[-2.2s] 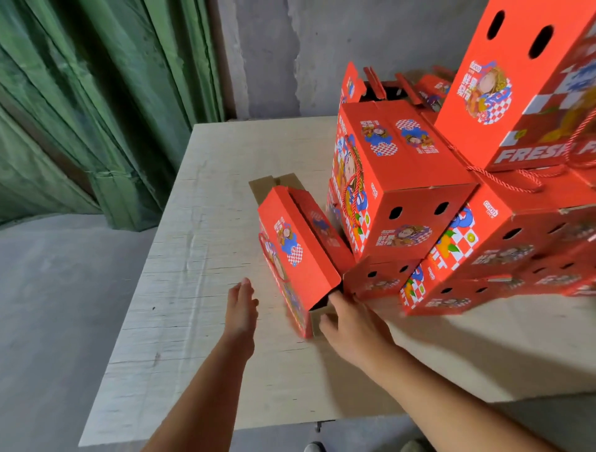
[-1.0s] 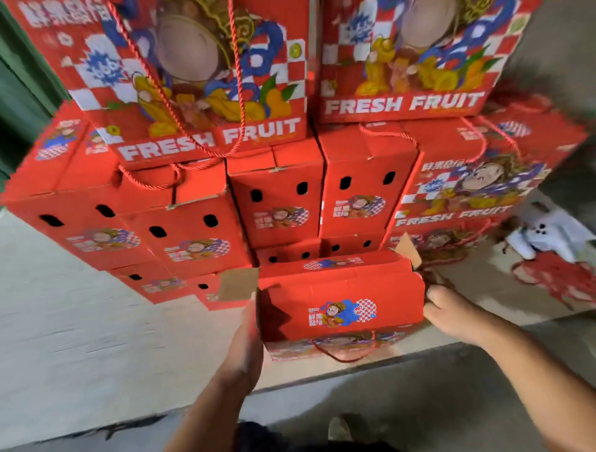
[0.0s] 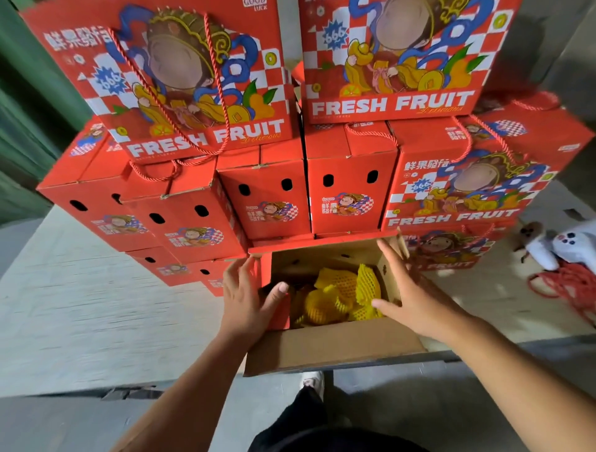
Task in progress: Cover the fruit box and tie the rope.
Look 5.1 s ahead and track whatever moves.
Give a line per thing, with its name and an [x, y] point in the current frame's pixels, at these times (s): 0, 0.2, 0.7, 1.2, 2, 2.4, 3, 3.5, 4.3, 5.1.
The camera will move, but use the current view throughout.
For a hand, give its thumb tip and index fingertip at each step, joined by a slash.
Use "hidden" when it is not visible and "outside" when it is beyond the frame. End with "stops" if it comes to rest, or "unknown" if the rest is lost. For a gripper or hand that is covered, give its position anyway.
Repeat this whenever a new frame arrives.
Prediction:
red fruit gift box with rope handle: [328, 303] [329, 313] [327, 299] [325, 301] [319, 291] [321, 294] [328, 295] [325, 296] [331, 291] [326, 296]
left hand: [283, 282]/[253, 261] [270, 285]/[266, 281] [264, 282]/[260, 245] [258, 283]/[239, 247] [274, 283]/[245, 264] [302, 298]/[284, 285] [301, 303]/[263, 288] [300, 275]/[288, 255] [294, 273]/[276, 250] [319, 324]/[297, 279]
right hand: [370, 304]/[385, 239] [381, 290]/[403, 236] [423, 269]/[436, 252] [393, 305]/[379, 276] [364, 280]/[363, 268] [367, 288]/[372, 276] [388, 255]/[394, 240] [353, 273]/[349, 239] [355, 254]/[354, 239] [358, 265]/[352, 238]

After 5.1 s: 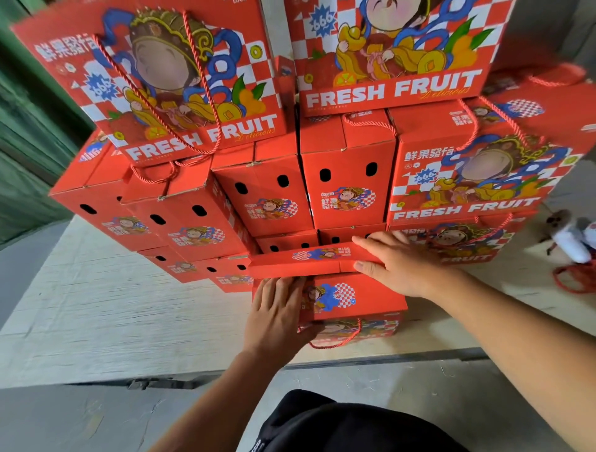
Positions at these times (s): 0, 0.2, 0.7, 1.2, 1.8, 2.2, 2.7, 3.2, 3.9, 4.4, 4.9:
left hand: [321, 323]/[299, 277] [322, 325]/[299, 279] [314, 302]/[301, 273] [315, 289]/[299, 249] [280, 285]/[278, 262] [248, 270]/[276, 269] [268, 282]/[255, 267] [309, 324]/[273, 276] [280, 286]/[256, 285] [315, 290]/[312, 253] [256, 270]/[264, 273]
right hand: [359, 262]/[355, 235] [360, 263]/[357, 234] [352, 274]/[358, 234] [345, 275]/[358, 232] [321, 316]/[332, 257] [383, 243]/[371, 254] [360, 292]/[370, 254] [348, 325]/[358, 273] [346, 268]/[339, 239] [313, 285]/[323, 247] [353, 260]/[371, 231]

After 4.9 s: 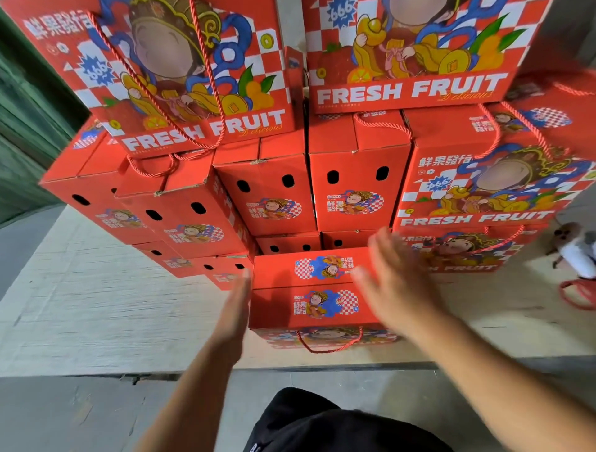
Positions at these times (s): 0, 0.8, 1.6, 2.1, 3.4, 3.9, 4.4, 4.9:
red fruit gift box with rope handle: [324, 296] [330, 296] [335, 297] [295, 317] [68, 240] [113, 218] [115, 252] [115, 252]
left hand: [254, 272]/[262, 274] [258, 266]/[284, 272] [271, 274]/[280, 276] [225, 302]/[232, 300] [37, 265]/[41, 263] [86, 240]/[96, 231] [193, 262]/[197, 263] [582, 273]/outside
right hand: [357, 268]/[377, 237] [379, 256]/[376, 256] [379, 262]/[386, 261] [341, 275]/[340, 273] [64, 208]/[81, 190] [90, 272]/[92, 240] [208, 272]/[203, 245] [591, 277]/[591, 226]

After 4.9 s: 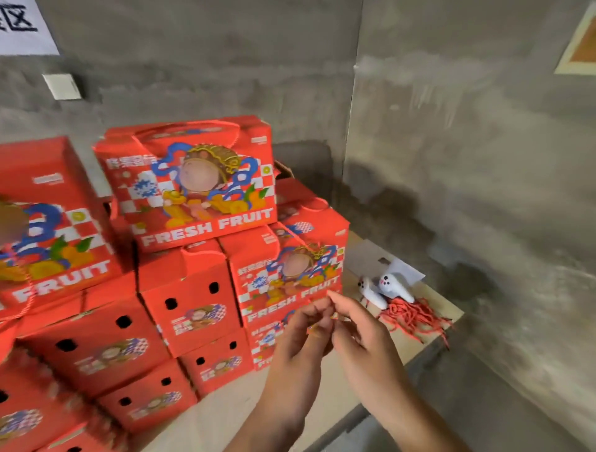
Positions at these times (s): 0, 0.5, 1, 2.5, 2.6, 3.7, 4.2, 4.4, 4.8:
red fruit gift box with rope handle: hidden [290, 199] [290, 199] [307, 211] [305, 214] [444, 285] hidden hidden hidden
left hand: [329, 322]/[336, 307] [387, 190]/[376, 189] [375, 181]/[374, 176] [327, 212]/[295, 215] [325, 217]/[299, 223] [393, 284]/[371, 285] unknown
right hand: [335, 322]/[323, 292] [370, 207]/[368, 188] [372, 189]/[369, 171] [328, 224]/[324, 224] [323, 228]/[319, 230] [494, 266]/[508, 263] unknown

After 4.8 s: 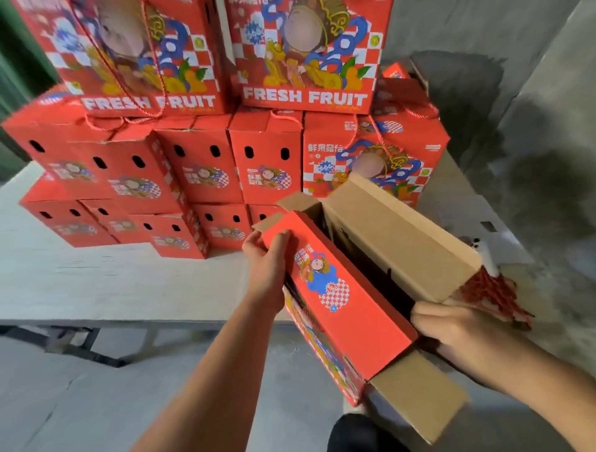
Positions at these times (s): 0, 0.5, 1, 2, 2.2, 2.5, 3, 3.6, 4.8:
red fruit gift box with rope handle: hidden [258, 233] [257, 229] [234, 226] [230, 223] [248, 236] [241, 235] [248, 228] [261, 230]

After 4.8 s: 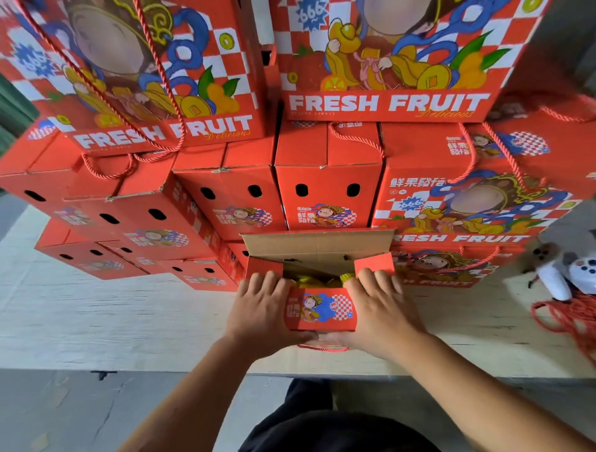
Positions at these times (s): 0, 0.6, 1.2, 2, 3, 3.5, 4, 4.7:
red fruit gift box with rope handle: [319, 294] [318, 294] [318, 295] [324, 305] [322, 307] [319, 307] [322, 307] [324, 309]
left hand: [316, 335]/[285, 289] [316, 333]/[282, 291] [316, 335]/[283, 290] [280, 291]/[264, 299] [288, 275]/[277, 245] [272, 290]/[257, 278] [296, 341]/[285, 288] [291, 347]/[284, 286]
right hand: [325, 336]/[351, 291] [316, 332]/[345, 292] [339, 268]/[357, 231] [334, 296]/[346, 251] [355, 278]/[361, 245] [350, 299]/[369, 265] [339, 355]/[358, 295] [344, 357]/[346, 296]

